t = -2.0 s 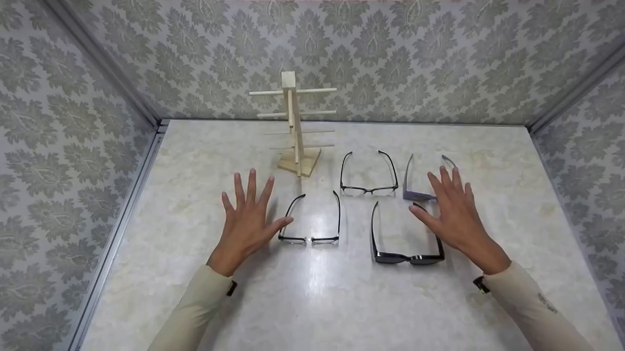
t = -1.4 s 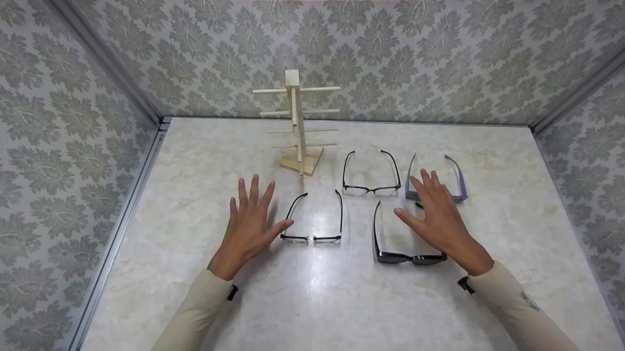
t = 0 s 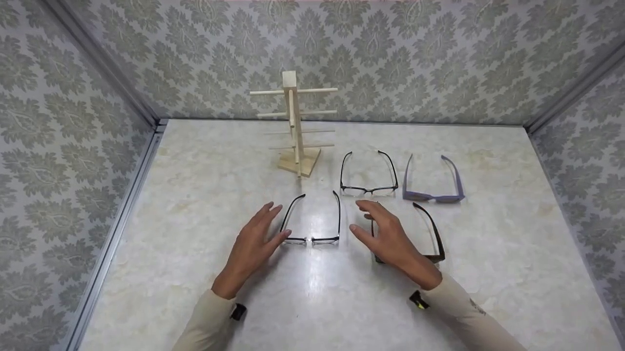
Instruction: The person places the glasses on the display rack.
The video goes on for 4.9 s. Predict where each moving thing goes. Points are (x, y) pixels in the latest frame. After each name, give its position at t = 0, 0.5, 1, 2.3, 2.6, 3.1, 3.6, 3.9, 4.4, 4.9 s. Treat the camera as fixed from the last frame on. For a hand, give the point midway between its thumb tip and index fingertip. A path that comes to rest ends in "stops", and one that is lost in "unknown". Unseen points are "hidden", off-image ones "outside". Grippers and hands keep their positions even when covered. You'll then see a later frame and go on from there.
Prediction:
black half-rim eyeglasses: (310, 234) (310, 234) (310, 234) (309, 236) (307, 234) (308, 218) (307, 206) (306, 202) (305, 194) (303, 181)
left hand: (281, 216) (282, 222) (286, 228) (282, 230) (280, 228) (279, 213) (276, 200) (275, 196) (274, 187) (274, 174)
right hand: (347, 213) (336, 220) (330, 223) (326, 229) (325, 227) (329, 209) (330, 197) (328, 192) (326, 184) (324, 173)

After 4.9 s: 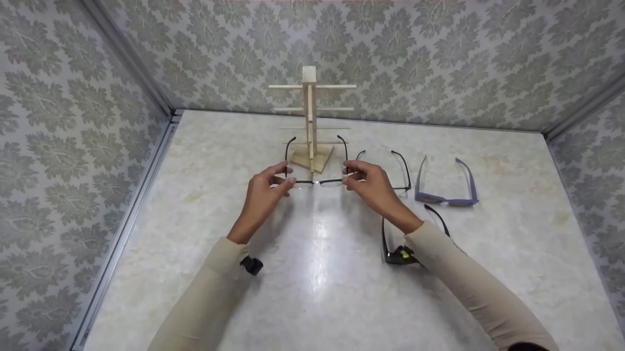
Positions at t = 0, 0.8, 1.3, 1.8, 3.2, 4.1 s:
black half-rim eyeglasses: (316, 177) (315, 164) stops
left hand: (288, 169) (286, 152) (286, 152) (285, 154) (316, 198) (354, 220)
right hand: (337, 170) (334, 155) (332, 156) (331, 157) (402, 182) (446, 215)

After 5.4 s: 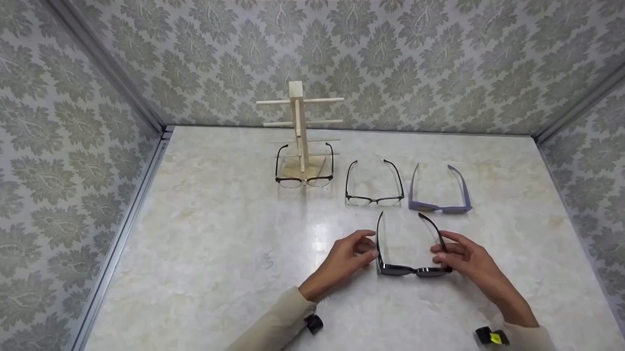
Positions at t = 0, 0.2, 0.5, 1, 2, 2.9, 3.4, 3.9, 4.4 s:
black sunglasses: (414, 265) (415, 265) (414, 265) (409, 263) (376, 241) (351, 228) (337, 221) (324, 215) (313, 208)
left hand: (372, 242) (374, 241) (377, 246) (374, 243) (341, 221) (318, 211) (302, 204) (289, 201) (278, 193)
right hand: (433, 239) (437, 241) (437, 249) (433, 250) (399, 227) (375, 214) (359, 205) (347, 198) (336, 189)

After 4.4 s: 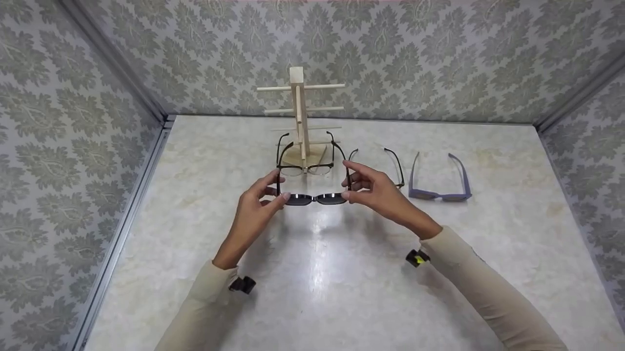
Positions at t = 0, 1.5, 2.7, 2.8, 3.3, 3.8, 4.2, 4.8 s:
black sunglasses: (314, 194) (300, 163) (302, 149) stops
left hand: (279, 180) (266, 147) (270, 132) (270, 132) (268, 131) (267, 141) (257, 149) (265, 182)
right hand: (337, 176) (324, 146) (325, 135) (324, 135) (324, 134) (326, 142) (339, 147) (383, 167)

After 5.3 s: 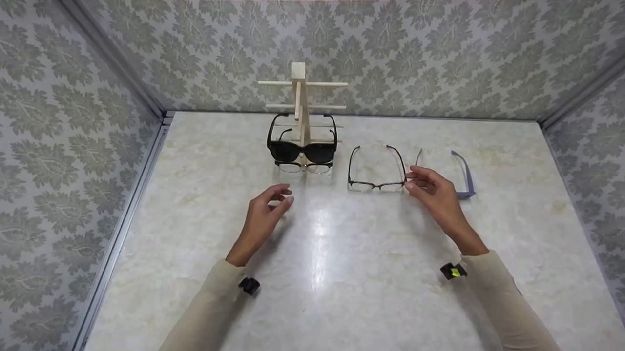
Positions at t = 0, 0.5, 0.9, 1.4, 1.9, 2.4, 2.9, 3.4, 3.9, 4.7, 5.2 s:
left hand: (286, 190) (310, 190) (329, 191) (352, 193) (374, 195) (393, 195) (406, 194) (410, 195) (417, 192) (411, 191) (412, 188)
right hand: (401, 175) (404, 181) (416, 180) (443, 183) (471, 189) (469, 192) (466, 191) (464, 190) (465, 189) (470, 190) (473, 191)

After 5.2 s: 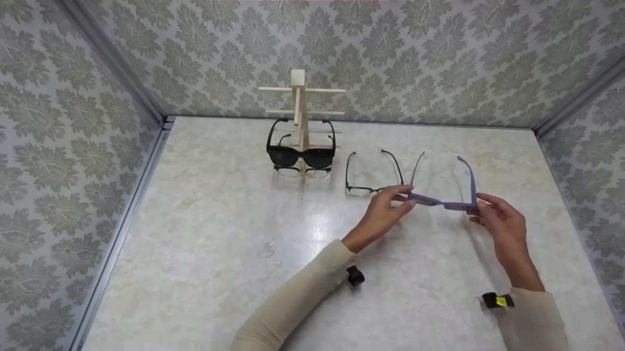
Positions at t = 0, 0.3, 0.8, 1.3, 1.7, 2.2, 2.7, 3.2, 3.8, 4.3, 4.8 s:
purple sunglasses: (441, 198) (435, 197) (417, 200) (400, 200) (392, 199) (383, 196) (373, 193) (359, 188) (337, 181) (319, 177) (310, 167)
left hand: (409, 193) (401, 189) (386, 189) (370, 188) (361, 186) (351, 183) (338, 181) (322, 176) (300, 171) (282, 168) (274, 155)
right hand: (469, 196) (462, 196) (443, 194) (424, 197) (418, 196) (409, 192) (399, 189) (386, 182) (365, 172) (348, 165) (339, 155)

